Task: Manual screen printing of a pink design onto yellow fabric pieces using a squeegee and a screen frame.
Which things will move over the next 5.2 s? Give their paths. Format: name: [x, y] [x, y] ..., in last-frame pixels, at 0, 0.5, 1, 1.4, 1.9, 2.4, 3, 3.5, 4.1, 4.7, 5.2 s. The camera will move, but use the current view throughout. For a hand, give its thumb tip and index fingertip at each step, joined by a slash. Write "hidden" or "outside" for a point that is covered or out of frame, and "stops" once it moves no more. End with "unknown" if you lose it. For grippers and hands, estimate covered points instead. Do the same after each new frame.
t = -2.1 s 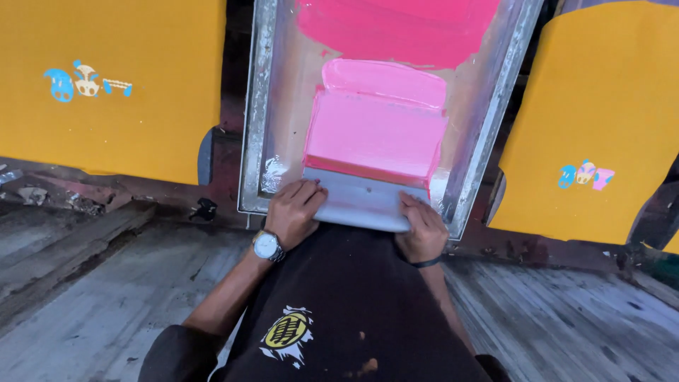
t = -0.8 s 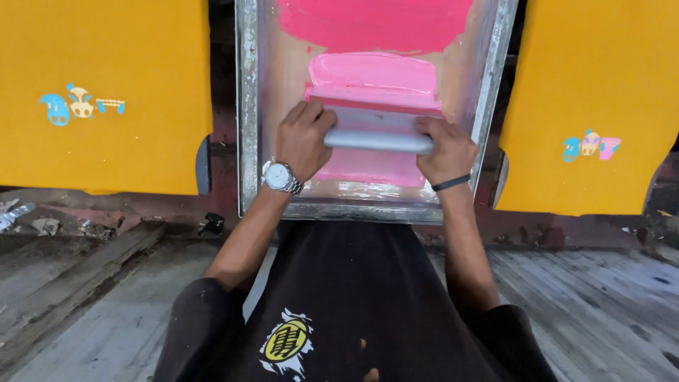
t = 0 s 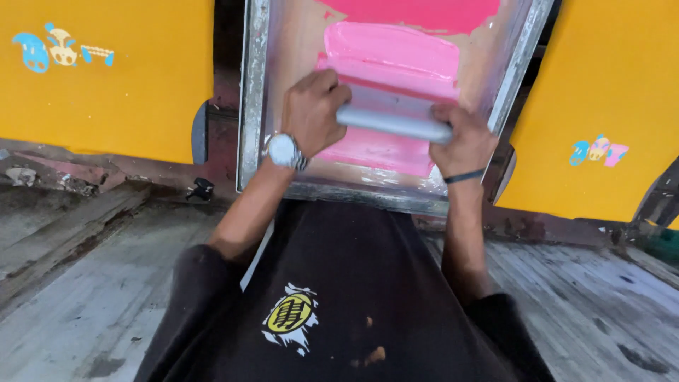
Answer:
metal squeegee with pink blade: [389, 109] [370, 167] [389, 132] [485, 85] [441, 71] [406, 41] [414, 49] [316, 94] [325, 75] [307, 141] [313, 119]
metal screen printing frame with pink ink: [387, 64] [387, 64] [387, 64] [385, 32] [321, 27] outside [318, 15] [293, 2] stops
left hand: [326, 110]/[340, 104] [323, 163]/[332, 164] [326, 171]/[324, 94] [251, 91]/[244, 108] [166, 87]/[165, 97] [159, 54]/[157, 87] [186, 70]/[184, 76] [267, 98]/[269, 94] [271, 70]/[272, 63] [256, 144]/[260, 140] [269, 127]/[273, 119]
right hand: [445, 134]/[435, 111] [412, 176]/[407, 180] [421, 169]/[440, 157] [473, 117]/[484, 112] [420, 123]/[433, 122] [411, 93]/[413, 88] [411, 83]/[427, 83] [347, 123]/[353, 94] [373, 93]/[369, 82] [352, 152]/[346, 153] [352, 132]/[348, 134]

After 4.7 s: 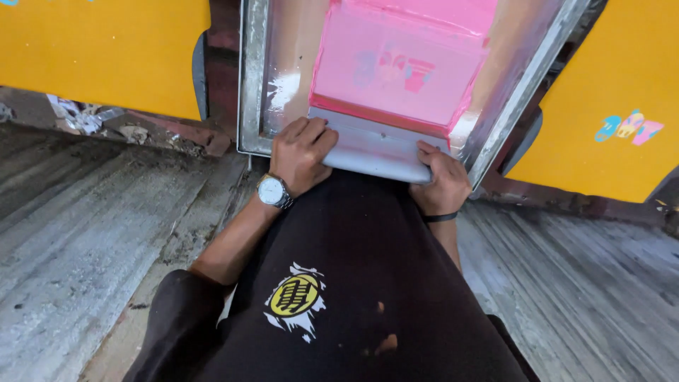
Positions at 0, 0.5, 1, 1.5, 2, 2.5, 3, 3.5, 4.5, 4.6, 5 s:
metal squeegee with pink blade: [379, 143] [385, 117] [404, 76] [403, 97] [386, 115] [387, 142] [387, 102] [374, 143] [516, 73] [508, 71] outside
metal screen printing frame with pink ink: [398, 58] [398, 58] [398, 58] [398, 58] [398, 58] [398, 58] [398, 58] [398, 58] [404, 16] [393, 13] outside
left hand: [326, 144]/[332, 142] [335, 121]/[342, 114] [344, 71]/[350, 68] [343, 93]/[350, 79] [335, 121]/[344, 112] [325, 129]/[335, 125] [337, 106]/[339, 101] [324, 143]/[333, 137] [245, 42]/[234, 50] [232, 34]/[224, 46] outside/[158, 24]
right hand: [422, 155]/[416, 156] [426, 135]/[421, 137] [451, 98]/[451, 92] [447, 112]/[449, 100] [428, 130]/[425, 128] [423, 154]/[425, 141] [432, 122]/[427, 118] [416, 152]/[411, 154] [487, 112]/[499, 112] [479, 114]/[490, 115] [442, 68]/[444, 61]

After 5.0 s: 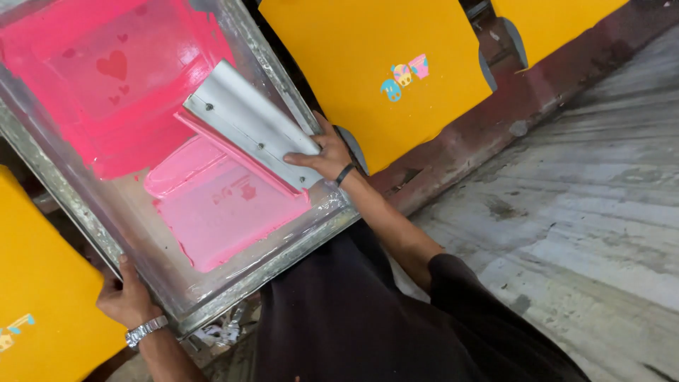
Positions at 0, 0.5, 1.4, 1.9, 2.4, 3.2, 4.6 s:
metal squeegee with pink blade: [253, 129] [259, 116] [243, 215] [228, 183] [253, 230] [254, 239] [252, 220]
metal screen printing frame with pink ink: [170, 154] [166, 144] [171, 174] stops
left hand: [121, 257]/[130, 288] [135, 254]/[147, 271] [218, 252]/[214, 237] [190, 213]/[186, 208] [228, 266]/[223, 253] [224, 275]/[224, 265] [207, 279]/[149, 231]
right hand: [288, 158]/[292, 150] [288, 142]/[292, 135] [277, 206]/[273, 202] [269, 167]/[260, 161] [285, 211]/[285, 215] [281, 218]/[287, 224] [283, 215]/[280, 201]

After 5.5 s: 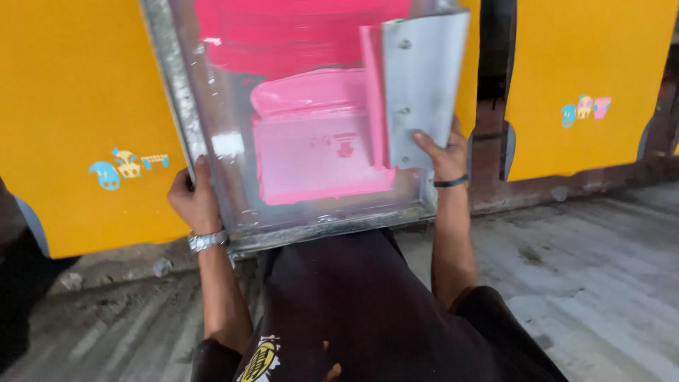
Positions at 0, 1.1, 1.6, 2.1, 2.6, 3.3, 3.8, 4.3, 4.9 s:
metal squeegee with pink blade: [414, 95] [360, 102] [368, 108] [318, 188] [318, 179] [318, 215] [321, 161] [321, 225] [320, 194]
metal screen printing frame with pink ink: [313, 101] [277, 101] [266, 128] [253, 146] stops
left hand: [199, 162]/[201, 175] [179, 179]/[181, 189] [220, 172]/[166, 158] [281, 210]/[284, 193] [264, 198]/[273, 189] [270, 234]/[279, 231] [267, 175]/[273, 168] [275, 248]/[281, 242] [276, 219]/[280, 212]
right hand: [414, 135]/[423, 127] [375, 141]/[382, 138] [382, 154]/[399, 127] [356, 199]/[349, 188] [361, 175]/[357, 173] [363, 209]/[360, 217] [366, 156]/[361, 152] [364, 220]/[361, 226] [364, 197]/[359, 195]

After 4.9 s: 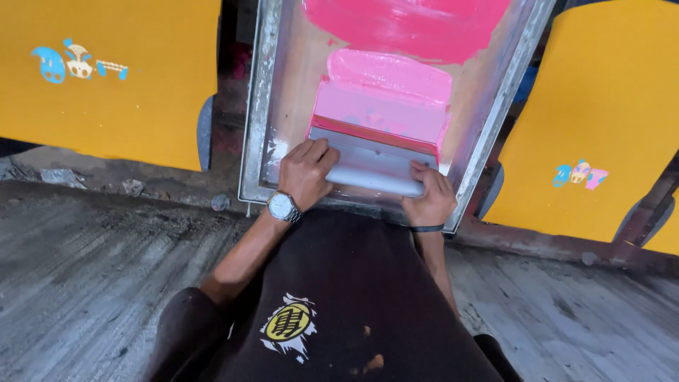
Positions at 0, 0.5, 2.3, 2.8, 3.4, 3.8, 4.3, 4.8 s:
metal squeegee with pink blade: [375, 159] [366, 186] hidden [596, 296] [585, 290] [543, 244] [390, 90] [406, 95]
metal screen printing frame with pink ink: [384, 83] [384, 83] [629, 317] [617, 260] [571, 245] [469, 196] [271, 60] [336, 67]
left hand: [324, 167]/[333, 162] [316, 190]/[326, 187] [524, 223]/[500, 197] [517, 220]/[492, 199] [448, 213]/[431, 191] [348, 186]/[332, 162] [164, 102]/[165, 107] [204, 105]/[197, 112]
right hand: [411, 176]/[409, 173] [404, 195]/[401, 200] unknown

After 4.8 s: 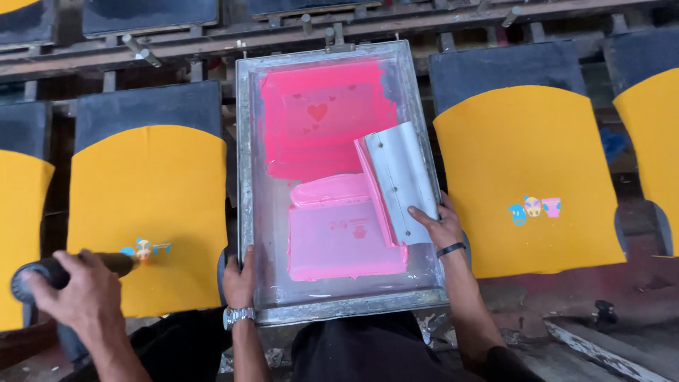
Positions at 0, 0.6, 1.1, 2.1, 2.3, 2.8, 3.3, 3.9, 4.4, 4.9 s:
metal squeegee with pink blade: [398, 186] [373, 194] [345, 254] [346, 262] [350, 275] [347, 251] [354, 221] [349, 275] [363, 264] [412, 177]
metal screen printing frame with pink ink: [334, 178] [315, 186] [316, 196] [316, 196] [316, 196] [316, 196] [316, 196] [316, 196] [316, 196] [330, 196]
left hand: [249, 249]/[244, 260] [267, 230]/[238, 220] [315, 271]/[316, 263] [313, 282]/[314, 276] [312, 288]/[314, 285] [316, 268]/[316, 265] [315, 228]/[316, 225] [311, 289]/[315, 286] [310, 276]/[313, 234] [256, 241]/[257, 251]
right hand: [407, 207]/[421, 208] [394, 222]/[407, 214] [374, 265]/[371, 255] [379, 261]/[378, 264] [385, 272]/[382, 276] [375, 255]/[376, 252] [390, 222]/[384, 217] [386, 272]/[383, 277] [393, 267]/[392, 256] [413, 201]/[419, 205]

